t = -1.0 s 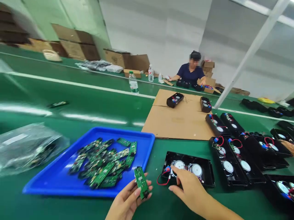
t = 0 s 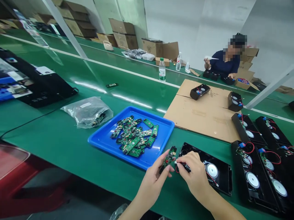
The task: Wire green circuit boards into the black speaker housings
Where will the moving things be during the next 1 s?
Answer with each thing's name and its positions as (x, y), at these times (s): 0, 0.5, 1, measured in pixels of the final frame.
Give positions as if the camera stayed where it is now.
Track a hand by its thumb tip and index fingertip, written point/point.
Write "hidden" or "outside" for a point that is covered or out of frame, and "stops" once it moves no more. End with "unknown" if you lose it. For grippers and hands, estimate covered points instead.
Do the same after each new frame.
green circuit board: (169, 158) (167, 168) (167, 176)
left hand: (169, 165)/(170, 153) (172, 173)/(172, 164) (167, 167)/(173, 157)
right hand: (179, 161)/(176, 165) (179, 165)/(177, 171) (174, 171)/(173, 179)

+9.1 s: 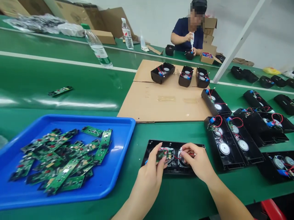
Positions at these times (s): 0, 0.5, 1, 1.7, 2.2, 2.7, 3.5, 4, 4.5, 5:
green circuit board: (164, 155) (166, 156) (167, 156) (168, 160) (160, 157) (164, 159) (166, 161) (169, 164) (166, 162) (160, 165)
left hand: (164, 156)/(162, 145) (164, 159)/(165, 146) (164, 161)/(170, 148) (164, 163)/(172, 155) (160, 159)/(159, 150) (163, 161)/(164, 150) (166, 163)/(169, 156) (169, 167)/(173, 164) (167, 162)/(168, 155) (163, 165)/(161, 157)
right hand: (181, 152)/(180, 153) (176, 157)/(174, 164) (176, 158)/(176, 168) (172, 160)/(171, 157) (180, 154)/(182, 155) (175, 160)/(172, 164) (176, 162)/(175, 171) (174, 161)/(170, 159) (190, 177)/(185, 139) (188, 188)/(180, 146)

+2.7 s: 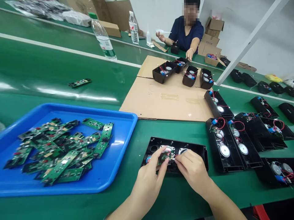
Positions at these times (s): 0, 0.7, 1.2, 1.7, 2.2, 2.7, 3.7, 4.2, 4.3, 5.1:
black speaker housing: (175, 156) (175, 156) (175, 156) (175, 156) (172, 161) (221, 110) (229, 98) (239, 99) stops
black speaker housing: (190, 76) (190, 76) (190, 76) (190, 76) (190, 76) (190, 76) (190, 76) (190, 76) (190, 76) (189, 83)
green circuit board: (166, 157) (168, 159) (171, 163) (169, 160) (162, 163) (212, 117) hidden hidden hidden hidden
left hand: (166, 159)/(167, 149) (168, 161)/(172, 154) (172, 165)/(176, 163) (170, 161)/(170, 154) (166, 164)/(164, 156) (160, 116)/(158, 108) unknown
right hand: (177, 159)/(173, 163) (178, 161)/(176, 170) (175, 160)/(172, 157) (190, 178)/(188, 139) (187, 188)/(181, 146) (228, 133)/(236, 105) (225, 102)/(231, 99) (195, 90)/(196, 86) (190, 89)/(190, 85) (188, 100)/(186, 97)

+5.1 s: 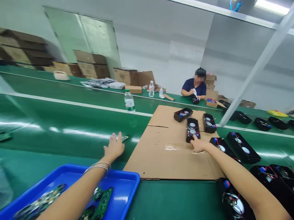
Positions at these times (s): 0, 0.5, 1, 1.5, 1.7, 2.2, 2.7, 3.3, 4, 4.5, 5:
black speaker housing: (193, 130) (194, 149) stops
green circuit board: (124, 139) (119, 150) outside outside outside outside outside outside outside outside outside
left hand: (130, 142)/(127, 136) (126, 152)/(126, 152) outside outside outside outside outside outside outside outside unknown
right hand: (194, 151)/(192, 147) (199, 196)/(196, 180) outside outside outside outside outside outside outside outside outside

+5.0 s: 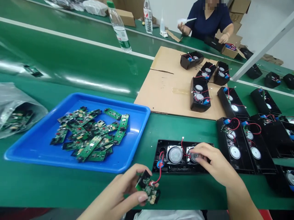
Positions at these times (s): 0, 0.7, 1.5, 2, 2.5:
green circuit board: (164, 166) (176, 161) (176, 166) (170, 163) (178, 156)
right hand: (196, 155)/(189, 155) (187, 160)/(185, 168) (184, 163)/(179, 164) (184, 150)/(185, 150) (188, 154)/(185, 161)

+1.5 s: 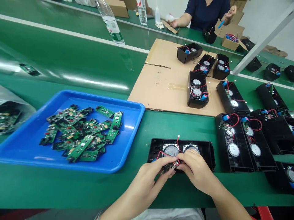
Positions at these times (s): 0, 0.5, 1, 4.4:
black speaker housing: (181, 155) (181, 155) (181, 155) (249, 95)
black speaker housing: (198, 89) (198, 89) (198, 89) (180, 143)
green circuit board: (169, 166) (163, 163) (172, 156) hidden
left hand: (170, 170)/(179, 163) (165, 169)/(161, 164) (173, 161)/(169, 156) (164, 140)/(174, 134)
right hand: (178, 163)/(174, 164) (179, 149)/(180, 149) (183, 153)/(180, 160) (242, 76)/(245, 74)

